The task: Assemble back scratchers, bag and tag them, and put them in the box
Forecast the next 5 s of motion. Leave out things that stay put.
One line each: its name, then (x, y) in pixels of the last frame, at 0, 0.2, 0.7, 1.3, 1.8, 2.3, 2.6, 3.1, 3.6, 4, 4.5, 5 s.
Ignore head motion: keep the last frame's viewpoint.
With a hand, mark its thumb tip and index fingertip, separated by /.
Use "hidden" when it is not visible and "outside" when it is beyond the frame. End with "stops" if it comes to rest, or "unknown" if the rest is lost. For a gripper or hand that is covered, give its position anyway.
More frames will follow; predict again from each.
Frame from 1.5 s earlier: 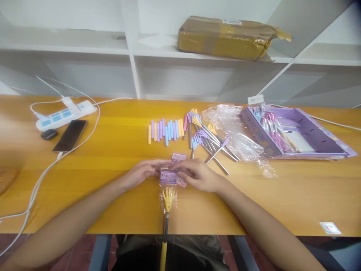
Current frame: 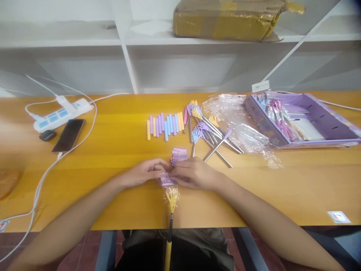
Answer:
bagged yellow back scratcher with purple tag: (171, 215) (172, 214) (170, 218) (170, 220) (167, 222) (164, 232) hidden (310, 109) outside stops
yellow handle grip: (148, 129) (148, 129) (148, 129) (148, 129) (148, 129) (148, 129) (148, 129) (148, 129) (148, 129) (148, 129) (148, 128) (142, 135)
left hand: (167, 174)/(170, 170) (169, 178)/(170, 172) (170, 180)/(170, 177) (171, 185)/(166, 187) (169, 189)/(166, 186) (161, 186)/(171, 188) (152, 150)/(170, 170) (155, 151)/(169, 171) (161, 163)/(163, 168) (144, 146)/(149, 143) (145, 141)/(150, 138) (145, 146)/(144, 147)
right hand: (173, 178)/(173, 178) (173, 178)/(172, 179) (172, 173)/(178, 180) (172, 187)/(181, 189) (180, 197)/(177, 194) (155, 267)/(172, 255) outside (292, 96)/(297, 96) (283, 103)/(274, 105) (219, 133)/(223, 141) (212, 140)/(219, 150) (226, 128)/(227, 130)

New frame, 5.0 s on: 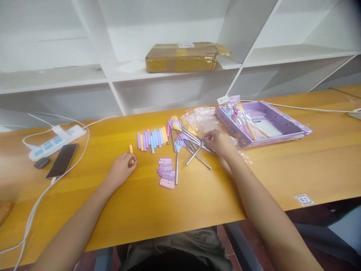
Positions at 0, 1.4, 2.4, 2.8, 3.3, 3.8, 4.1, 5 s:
yellow handle grip: (131, 152) (129, 156) (140, 165) (141, 165) (139, 162) stops
telescopic rod with yellow claw: (201, 140) (239, 120) (171, 156) (172, 156) (169, 155) stops
left hand: (135, 162)/(135, 162) (130, 165)/(130, 154) (132, 167)/(134, 170) (132, 168)/(134, 170) (129, 167)/(131, 169) (129, 166)/(131, 169) (128, 166)/(131, 170) (127, 164)/(131, 165)
right hand: (203, 138)/(205, 139) (239, 116)/(234, 121) (179, 147)/(179, 153) (177, 147)/(177, 153) (177, 148)/(174, 154) (177, 148)/(173, 155) (177, 148)/(172, 155) (180, 143)/(179, 150)

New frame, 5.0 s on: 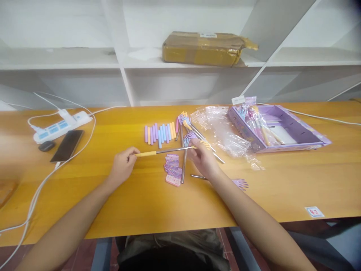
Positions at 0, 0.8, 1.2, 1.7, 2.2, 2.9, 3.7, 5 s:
yellow handle grip: (146, 154) (136, 150) (143, 158) (145, 163) (149, 166) (152, 165) (135, 119) (108, 103)
telescopic rod with yellow claw: (183, 149) (176, 153) (179, 157) (177, 163) (177, 166) (178, 159) (180, 107) (185, 93)
left hand: (134, 155)/(137, 157) (139, 152)/(134, 150) (146, 161)/(143, 159) (150, 165)/(146, 164) (153, 168)/(150, 167) (155, 165)/(153, 164) (138, 121)/(141, 120) (110, 103)/(106, 103)
right hand: (193, 139)/(190, 146) (188, 148)/(188, 154) (187, 150)/(187, 157) (184, 157)/(184, 164) (182, 161)/(181, 168) (182, 150)/(181, 156) (195, 103)/(178, 100) (239, 79)/(238, 93)

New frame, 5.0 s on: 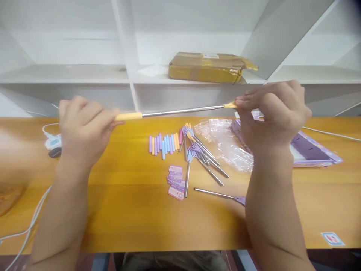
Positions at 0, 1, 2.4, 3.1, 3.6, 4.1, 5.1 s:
yellow handle grip: (120, 117) hidden (93, 118) (82, 116) (81, 117) (123, 125) (137, 141)
telescopic rod with yellow claw: (191, 110) (189, 104) (194, 112) (186, 113) (183, 111) (192, 113) (157, 142)
left hand: (122, 118)/(118, 117) (81, 118)/(75, 126) (94, 123)/(82, 127) (86, 120)/(73, 124) (86, 121)/(72, 125) (109, 131)/(114, 137) (125, 141)/(127, 148)
right hand: (242, 101)/(242, 113) (291, 89)/(289, 99) (293, 112)/(279, 108) (285, 114)/(271, 111) (274, 111)/(267, 107) (235, 112)/(229, 110) (177, 146)/(175, 143)

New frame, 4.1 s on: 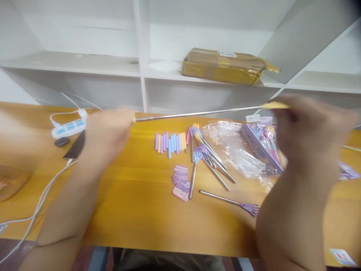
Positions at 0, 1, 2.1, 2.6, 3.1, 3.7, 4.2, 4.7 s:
yellow handle grip: (133, 120) (147, 137) (150, 153) (147, 149) (140, 142) (128, 120) (74, 105) (91, 107)
telescopic rod with yellow claw: (206, 112) (167, 140) (180, 156) (177, 152) (172, 146) (180, 121) (192, 116) (204, 107)
left hand: (119, 125)/(123, 131) (135, 136)/(136, 144) (167, 153)/(164, 157) (166, 151)/(162, 155) (157, 144)/(154, 147) (123, 121)/(124, 127) (72, 107)/(74, 112) (87, 111)/(87, 118)
right hand: (255, 115)/(247, 112) (188, 146)/(186, 143) (200, 158)/(190, 159) (190, 153)/(186, 155) (195, 150)/(188, 150) (228, 119)/(217, 114) (294, 120)/(284, 112) (306, 112)/(293, 111)

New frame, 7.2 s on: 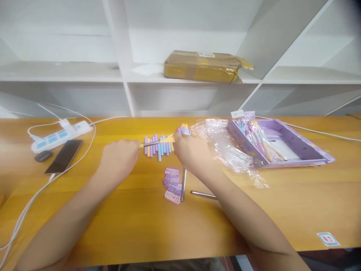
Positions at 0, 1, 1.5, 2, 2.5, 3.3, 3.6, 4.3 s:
yellow handle grip: (140, 145) (114, 130) (126, 135) (84, 121) (84, 120) (147, 151) (140, 146) (149, 172)
telescopic rod with yellow claw: (159, 142) (156, 119) (169, 128) (174, 117) (184, 114) (164, 144) (158, 141) (160, 157)
left hand: (132, 149)/(131, 154) (105, 135)/(105, 142) (116, 137)/(116, 146) (75, 123)/(77, 128) (81, 123)/(76, 129) (131, 149)/(133, 156) (135, 150)/(135, 156) (153, 175)/(155, 171)
right hand: (184, 146)/(180, 145) (232, 121)/(232, 125) (212, 125)/(202, 122) (255, 119)/(241, 113) (261, 110)/(262, 117) (183, 139)/(179, 138) (179, 139)/(180, 138) unknown

